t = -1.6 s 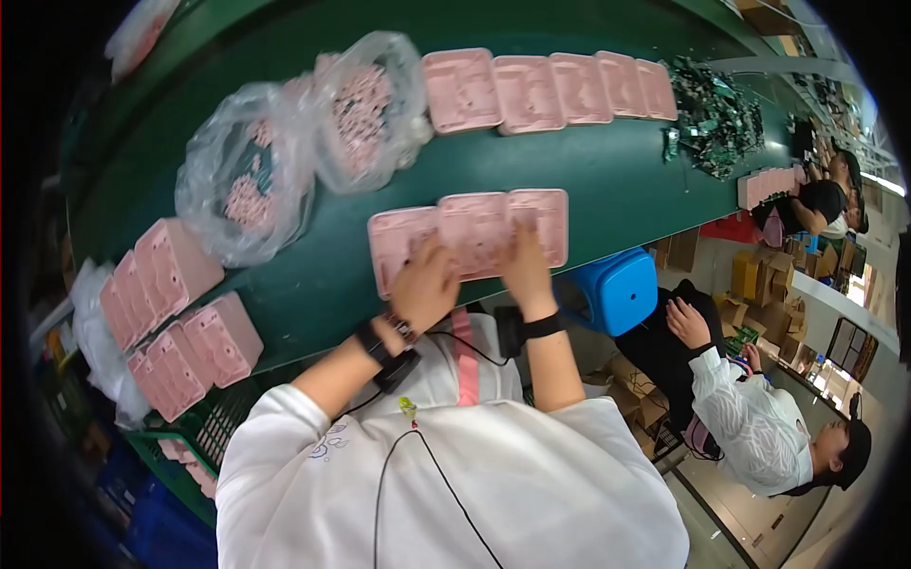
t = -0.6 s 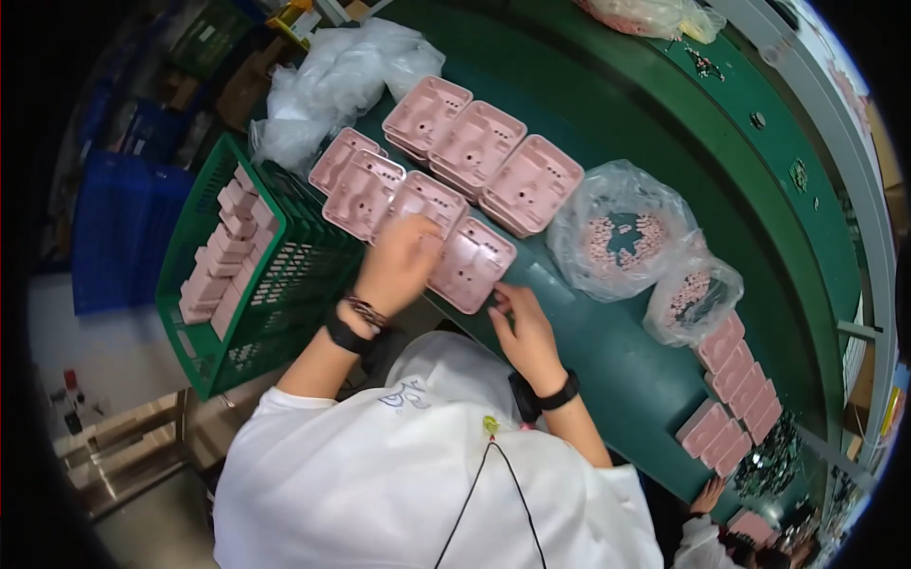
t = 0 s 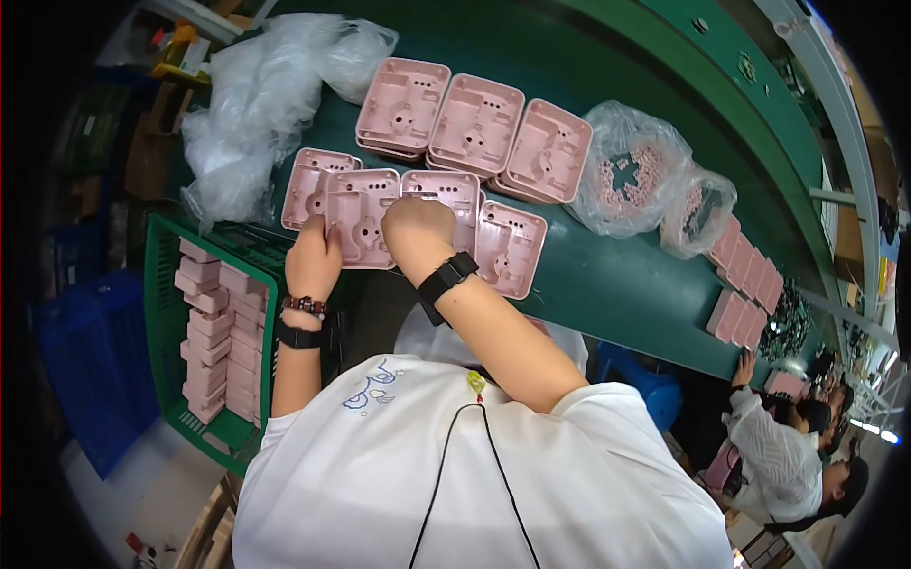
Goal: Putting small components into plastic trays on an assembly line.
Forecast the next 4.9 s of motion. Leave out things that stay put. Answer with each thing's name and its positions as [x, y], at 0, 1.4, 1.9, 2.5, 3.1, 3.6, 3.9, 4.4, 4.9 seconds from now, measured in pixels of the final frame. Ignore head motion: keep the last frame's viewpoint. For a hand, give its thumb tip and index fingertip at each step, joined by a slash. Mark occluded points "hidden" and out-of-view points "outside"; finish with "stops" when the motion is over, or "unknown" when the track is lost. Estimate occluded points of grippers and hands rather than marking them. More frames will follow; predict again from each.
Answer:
pink plastic tray: [363, 218] [636, 299] [636, 299] [646, 297] [636, 291] [634, 291] [628, 286] [623, 286] hidden
pink plastic tray: [440, 213] [671, 312] [668, 310] [677, 309] [665, 307] [668, 304] [659, 300] [652, 299] hidden
pink plastic tray: hidden [436, 223] [556, 244] [572, 259] [572, 259] [572, 259] [555, 253] [553, 254] hidden
pink plastic tray: [508, 249] [502, 254] [604, 284] [610, 283] [610, 283] [610, 283] [597, 278] [598, 280] hidden
pink plastic tray: hidden [369, 216] [369, 216] [369, 216] [342, 207] [282, 198] [301, 213] [543, 241] [683, 354]
pink plastic tray: [316, 188] [316, 188] [316, 188] [316, 188] [296, 184] [225, 178] [261, 170] [561, 137] [697, 278]
left hand: [337, 228]/[328, 223] [468, 232]/[455, 227] [585, 264]/[579, 258] [451, 199]/[447, 186] [325, 191]/[315, 178] [252, 191]/[244, 187] [271, 189]/[265, 186] [537, 195]/[532, 181] [681, 309]/[676, 300]
right hand: [387, 219]/[404, 225] [653, 298]/[656, 306] [651, 295]/[653, 303] [657, 296]/[662, 301] [652, 294]/[651, 300] [646, 289]/[650, 294] [631, 291]/[646, 289] [627, 290]/[636, 291] [628, 292]/[630, 275]

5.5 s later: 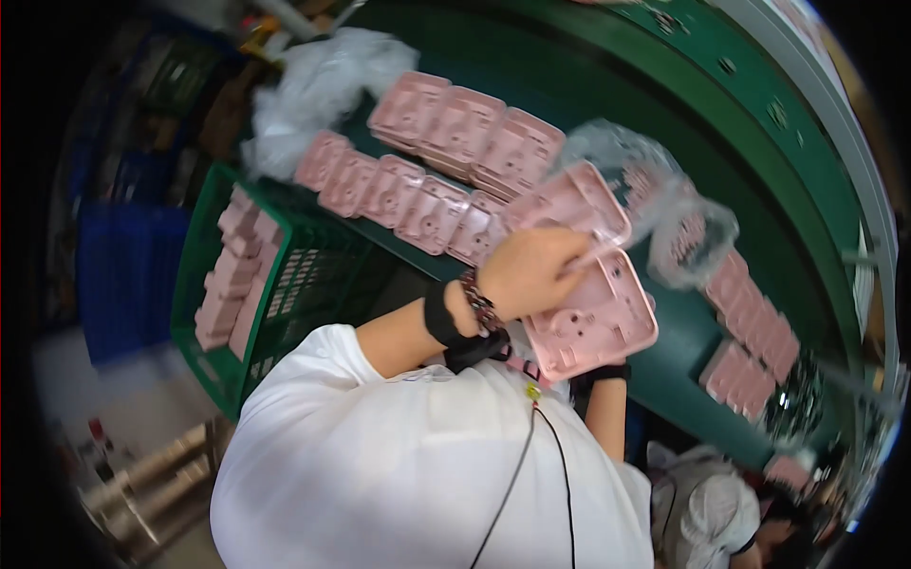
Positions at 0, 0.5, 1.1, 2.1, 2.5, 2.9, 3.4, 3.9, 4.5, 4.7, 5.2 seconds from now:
pink plastic tray: [591, 316] [642, 323] [638, 328] [655, 332] stops
pink plastic tray: [569, 213] [626, 244] [634, 296] [670, 344] [682, 349] stops
large clear bag of pink parts: [615, 171] [615, 171] [615, 171] [615, 171] [615, 171] [598, 183] [607, 187] [592, 181] [600, 169] stops
small clear bag of pink parts: [692, 239] [692, 239] [692, 239] [692, 239] [692, 239] [692, 239] [692, 239] [692, 239] [682, 237] [676, 234] [673, 235]
left hand: [578, 267]/[569, 256] [634, 286]/[616, 281] [645, 310]/[622, 311] [584, 340]/[595, 326] [588, 226]/[596, 200] [562, 218]/[564, 216] [589, 228]/[596, 218] [578, 197]/[587, 175] [656, 222]/[667, 198] [670, 211]/[681, 187] [674, 202]/[687, 187]
right hand: [590, 288]/[598, 269] [641, 346]/[686, 335] [651, 342]/[669, 327] [685, 335]/[698, 331] [689, 338]/[713, 332] [622, 268]/[631, 250] [626, 240]/[630, 233] [584, 225]/[594, 211] [689, 270]/[706, 278] [668, 271]/[682, 277] [667, 279]/[679, 275]

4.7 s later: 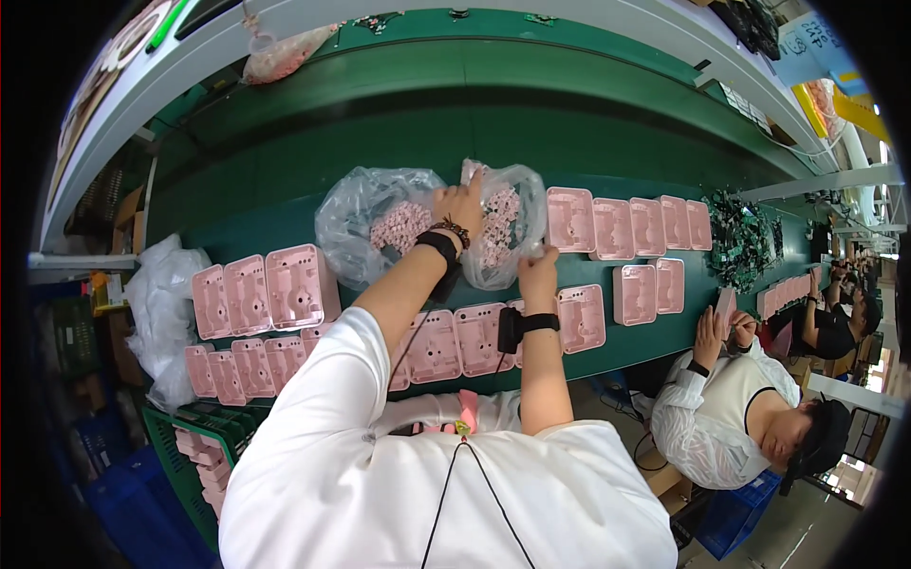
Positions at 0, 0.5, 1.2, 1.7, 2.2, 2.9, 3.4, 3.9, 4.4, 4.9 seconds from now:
handful of small pink parts: hidden hidden hidden [417, 216] [414, 214] [421, 249] [493, 333] [535, 334] [545, 351] hidden
left hand: [483, 207]/[479, 177] [479, 199]/[482, 174] [420, 236]/[421, 218] [435, 229]/[421, 208] [426, 214]/[406, 195] [420, 217]/[440, 248] [481, 284]/[507, 323] [544, 329]/[541, 334] [555, 348]/[550, 350] [551, 348]/[551, 342]
right hand: [522, 258]/[541, 251] [523, 268]/[534, 255] [519, 237]/[529, 221] [514, 244]/[516, 232] [521, 283]/[518, 272] [461, 308]/[464, 292] [502, 331]/[502, 317] [558, 333]/[559, 318] [568, 347]/[571, 343] [586, 296]/[586, 292]

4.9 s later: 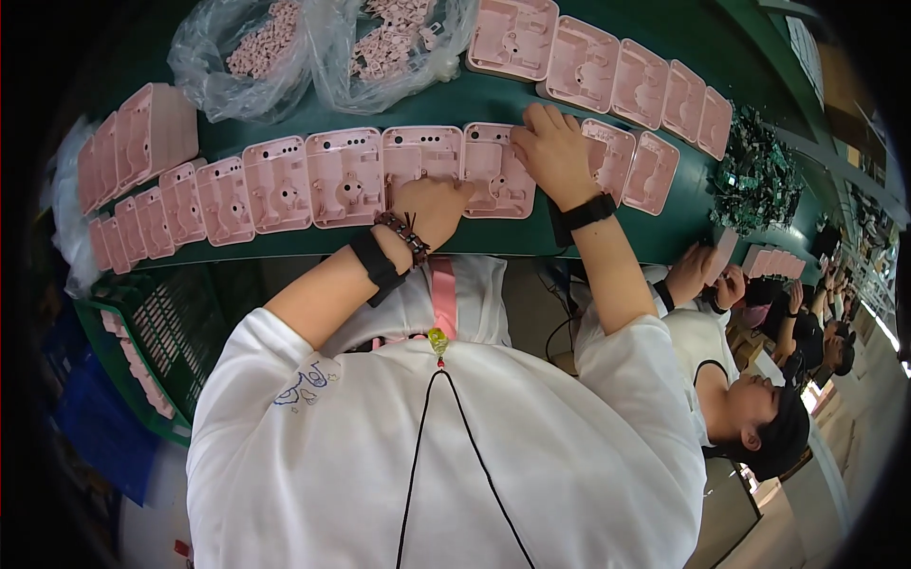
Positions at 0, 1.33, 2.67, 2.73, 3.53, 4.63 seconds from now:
handful of small pink parts: hidden [394, 215] [348, 199] [347, 200] [326, 211] [337, 203]
left hand: [453, 204]/[457, 196] [409, 217]/[405, 213] [355, 178]/[364, 185] [352, 177]/[363, 183] [329, 178]/[345, 191] [340, 188]/[359, 192]
right hand: [520, 143]/[522, 138] [514, 167]/[510, 145] [449, 143]/[447, 136] [449, 143]/[444, 136] [451, 144]/[445, 132] [352, 202]/[355, 185]

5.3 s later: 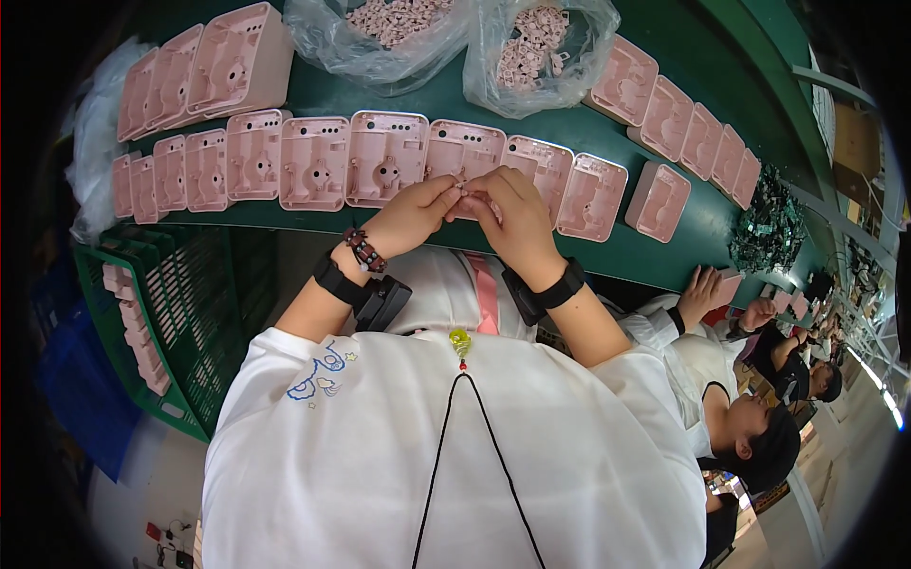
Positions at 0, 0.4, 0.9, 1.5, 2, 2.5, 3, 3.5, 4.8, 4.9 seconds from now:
handful of small pink parts: [448, 193] [421, 195] [369, 192] [379, 192] [375, 199] [382, 188] [373, 205] [377, 186] [323, 170] [322, 174]
left hand: [460, 192]/[462, 204] [430, 173]/[443, 190] [367, 152]/[399, 171] [368, 141]/[400, 151] [382, 153]/[403, 166] [386, 155]/[399, 168] [387, 169]/[395, 189] [395, 180]/[393, 183] [339, 159]/[343, 154] [341, 163]/[345, 159]
right hand: [475, 197]/[477, 187] [481, 167]/[481, 160] [484, 141]/[485, 139] [380, 202]/[373, 183] [387, 168]/[389, 168] [401, 158]/[399, 159] [419, 169]/[418, 162] [405, 189]/[402, 178] [419, 129]/[414, 122] [429, 133]/[420, 125]

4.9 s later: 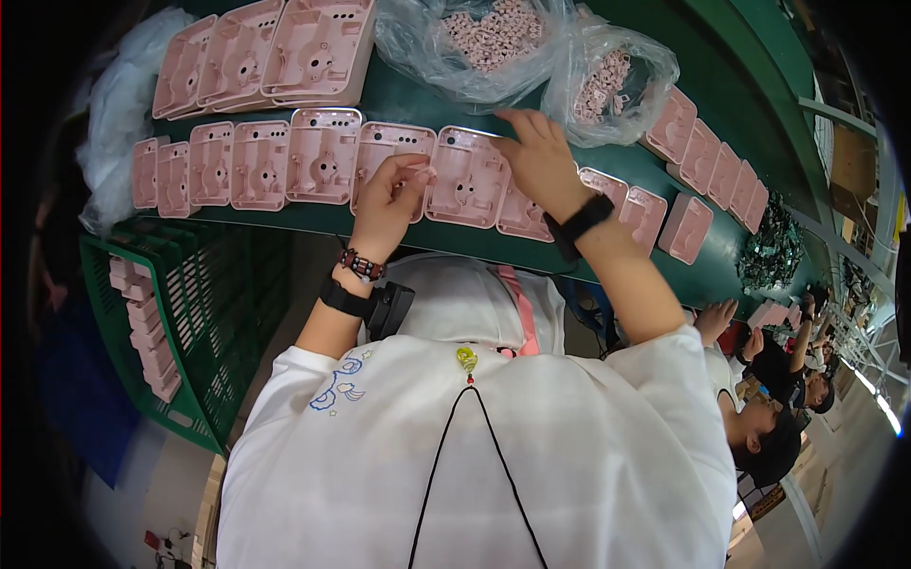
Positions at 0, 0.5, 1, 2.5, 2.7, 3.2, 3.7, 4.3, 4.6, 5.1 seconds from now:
pink plastic tray: [598, 203] [598, 203] [598, 203] [598, 203] [598, 203] [598, 203] [610, 225] [623, 223] [642, 224] [642, 224]
handful of small pink parts: [403, 182] [487, 207] [580, 248] hidden hidden hidden [577, 221] [561, 222] [565, 242] [551, 242]
left hand: [425, 174]/[426, 170] [503, 203]/[505, 201] [595, 231]/[587, 250] [602, 228]/[614, 209] [604, 230]/[615, 210] [606, 230]/[615, 208] [592, 218]/[578, 215] [573, 217]/[566, 215] [582, 201]/[584, 223] [554, 180]/[579, 214]
right hand: [508, 155]/[499, 146] [518, 221]/[524, 199] [604, 261]/[609, 253] [648, 210]/[640, 199] [644, 210]/[636, 199] [644, 210]/[639, 198] [641, 216]/[640, 202] [643, 211]/[641, 197] [635, 236]/[638, 220] [560, 248]/[563, 230]

